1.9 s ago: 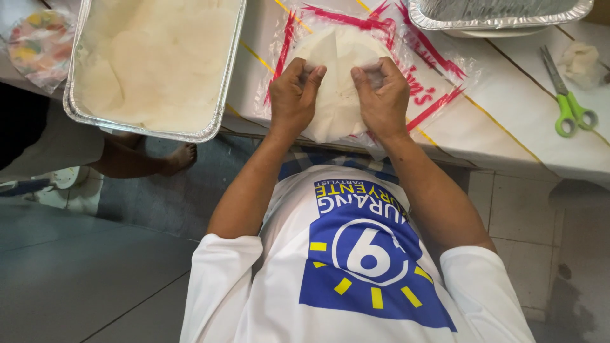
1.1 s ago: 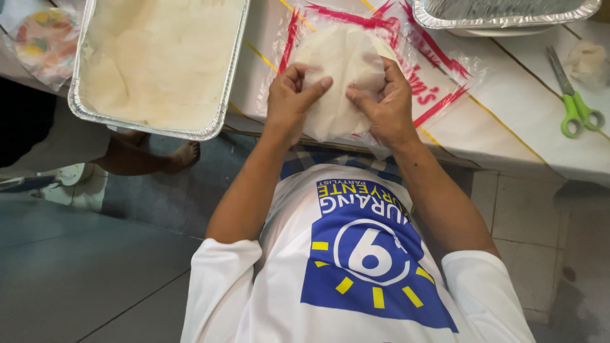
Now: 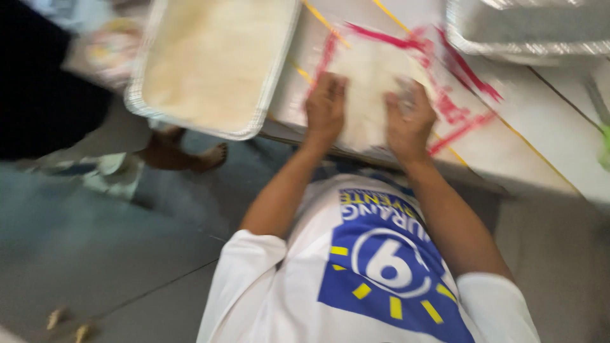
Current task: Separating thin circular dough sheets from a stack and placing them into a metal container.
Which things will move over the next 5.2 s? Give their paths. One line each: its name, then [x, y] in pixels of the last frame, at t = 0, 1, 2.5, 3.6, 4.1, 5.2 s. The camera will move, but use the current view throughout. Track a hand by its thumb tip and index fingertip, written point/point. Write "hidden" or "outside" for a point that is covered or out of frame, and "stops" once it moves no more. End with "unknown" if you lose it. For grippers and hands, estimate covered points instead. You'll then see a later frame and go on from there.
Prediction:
thin round dough sheet: [366, 97] [369, 107] [375, 103] [381, 95] [374, 92] [379, 102]
thin round dough sheet: [366, 97] [369, 107] [375, 103] [381, 95] [374, 92] [379, 102]
left hand: [342, 81]/[340, 88] [371, 86]/[357, 82] [378, 72]/[366, 75] [380, 68]/[369, 73] [351, 64]/[341, 78] [377, 76]/[363, 80]
right hand: [386, 92]/[398, 80] [382, 105]/[392, 99] [393, 73]/[392, 75] [398, 77]/[403, 88] [398, 86]/[396, 85] [389, 87]/[400, 88]

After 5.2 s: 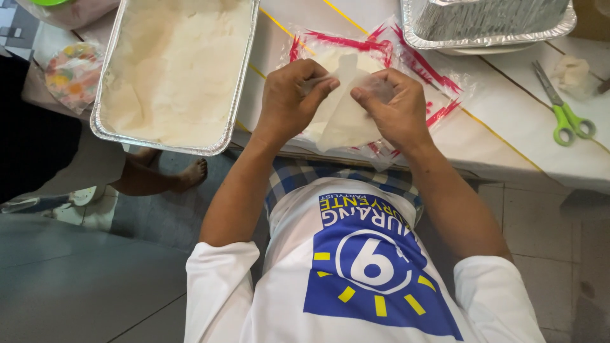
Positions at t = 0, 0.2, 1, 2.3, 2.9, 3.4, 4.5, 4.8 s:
thin round dough sheet: [343, 105] [342, 102] [341, 102] [338, 99] [313, 95] [336, 107] [336, 121] [332, 122]
thin round dough sheet: [343, 105] [342, 102] [341, 102] [341, 103] [332, 110] [343, 111] [343, 124] [342, 125]
left hand: [337, 80]/[325, 85] [331, 79]/[318, 89] [329, 78]/[321, 82] [328, 87]/[334, 58] [335, 73]/[346, 43] [350, 81]/[346, 70] [343, 97]/[319, 92] [338, 90]/[313, 92]
right hand: [351, 89]/[362, 89] [353, 89]/[362, 91] [357, 93]/[368, 96] [338, 85]/[350, 76] [349, 93]/[343, 87] [349, 89]/[347, 98] [342, 94]/[359, 114] [345, 99]/[356, 116]

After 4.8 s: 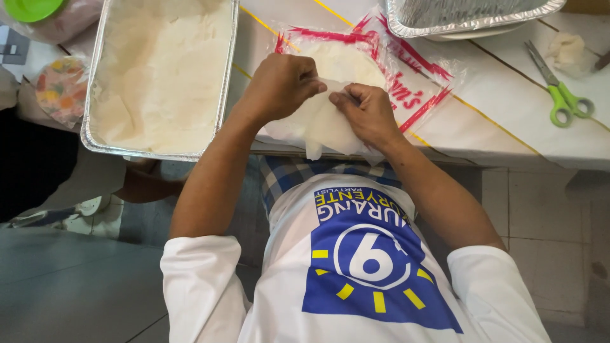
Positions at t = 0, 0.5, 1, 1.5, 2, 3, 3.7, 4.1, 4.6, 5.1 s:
thin round dough sheet: [319, 119] [318, 114] [319, 117] [322, 119] [318, 118] [325, 111] [323, 103] [315, 104] [318, 102] [309, 102]
left hand: [323, 86]/[298, 90] [318, 79]/[300, 87] [324, 86]/[312, 83] [328, 86]/[308, 94] [321, 84]/[301, 92] [319, 94]/[301, 98] [319, 78]/[307, 83] [311, 75]/[294, 84] [317, 74]/[301, 81] [308, 75]/[292, 82]
right hand: [331, 95]/[343, 111] [335, 91]/[358, 110] [333, 95]/[346, 112] [333, 93]/[356, 112] [336, 91]/[334, 98] [341, 90]/[342, 96] [330, 115]/[340, 106] [327, 117]/[342, 111] [331, 115]/[334, 96] [325, 127]/[330, 101]

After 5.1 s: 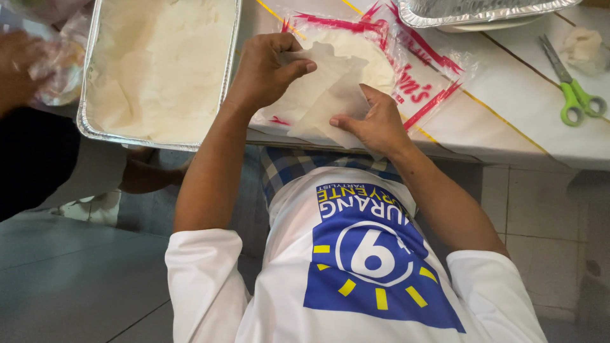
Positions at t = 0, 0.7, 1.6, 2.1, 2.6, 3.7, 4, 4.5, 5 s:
thin round dough sheet: [315, 92] [302, 94] [314, 102] [311, 111] [316, 110] [318, 122] [319, 119] [324, 106] [328, 98]
thin round dough sheet: [330, 109] [323, 109] [331, 112] [329, 117] [330, 117] [331, 126] [331, 124] [339, 111] [333, 122]
left hand: [315, 63]/[297, 71] [305, 68]/[286, 69] [325, 77]/[287, 76] [314, 75]/[278, 82] [319, 89]/[297, 82] [322, 81]/[304, 94] [321, 74]/[301, 91] [310, 98]/[301, 85] [323, 70]/[311, 71]
right hand: [330, 119]/[337, 93] [330, 128]/[344, 91] [332, 98]/[352, 109] [334, 97]/[364, 112] [332, 102]/[363, 112] [332, 97]/[339, 109] [336, 94]/[341, 107] [349, 81]/[355, 96] [329, 121]/[327, 111]

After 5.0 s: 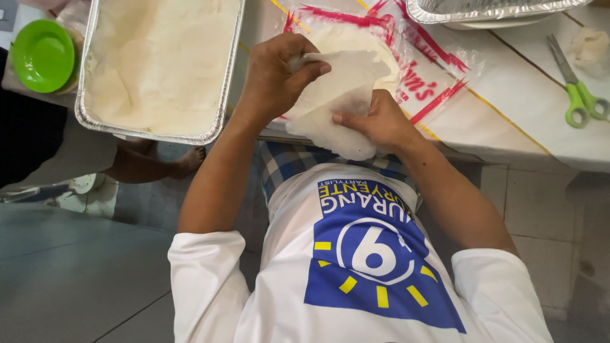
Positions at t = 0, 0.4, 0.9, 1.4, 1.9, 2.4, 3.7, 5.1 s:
thin round dough sheet: [334, 93] [328, 88] [312, 85] [307, 87] [328, 92] [329, 95] [315, 114] [332, 88]
thin round dough sheet: [337, 118] [333, 121] [329, 124] [329, 119] [335, 112] [339, 114] [346, 124] [368, 74]
left hand: [329, 65]/[317, 66] [322, 57]/[305, 62] [316, 53]/[301, 55] [316, 50]/[302, 52] [333, 59]/[315, 62] [328, 65]/[312, 58] [331, 78]/[317, 78] [316, 105]/[305, 75]
right hand: [333, 117]/[332, 107] [331, 123]/[339, 119] [333, 130]/[333, 123] [335, 134]/[338, 129] [333, 109]/[337, 105] [345, 85]/[355, 104] [346, 102]/[361, 122] [391, 42]/[392, 42]

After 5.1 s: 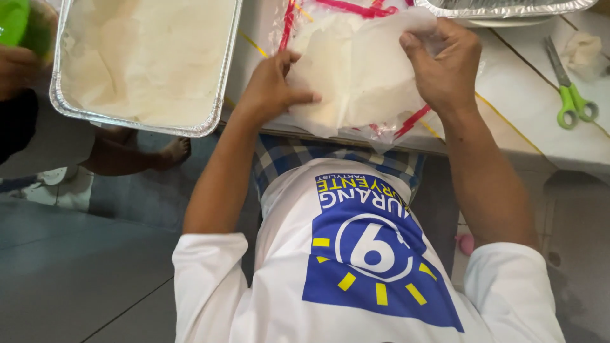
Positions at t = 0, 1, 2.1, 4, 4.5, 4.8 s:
thin round dough sheet: [338, 81] [331, 47] [301, 43] hidden hidden hidden
thin round dough sheet: [376, 69] [388, 76] [395, 100] [410, 92] [367, 65] [358, 58]
left hand: [321, 99]/[310, 67] outside/[285, 26] outside/[250, 30] unknown
right hand: [403, 36]/[405, 36] [414, 73]/[422, 64] [412, 86]/[415, 83] [419, 75]/[428, 64] [377, 50]/[382, 44] [369, 47]/[374, 40]

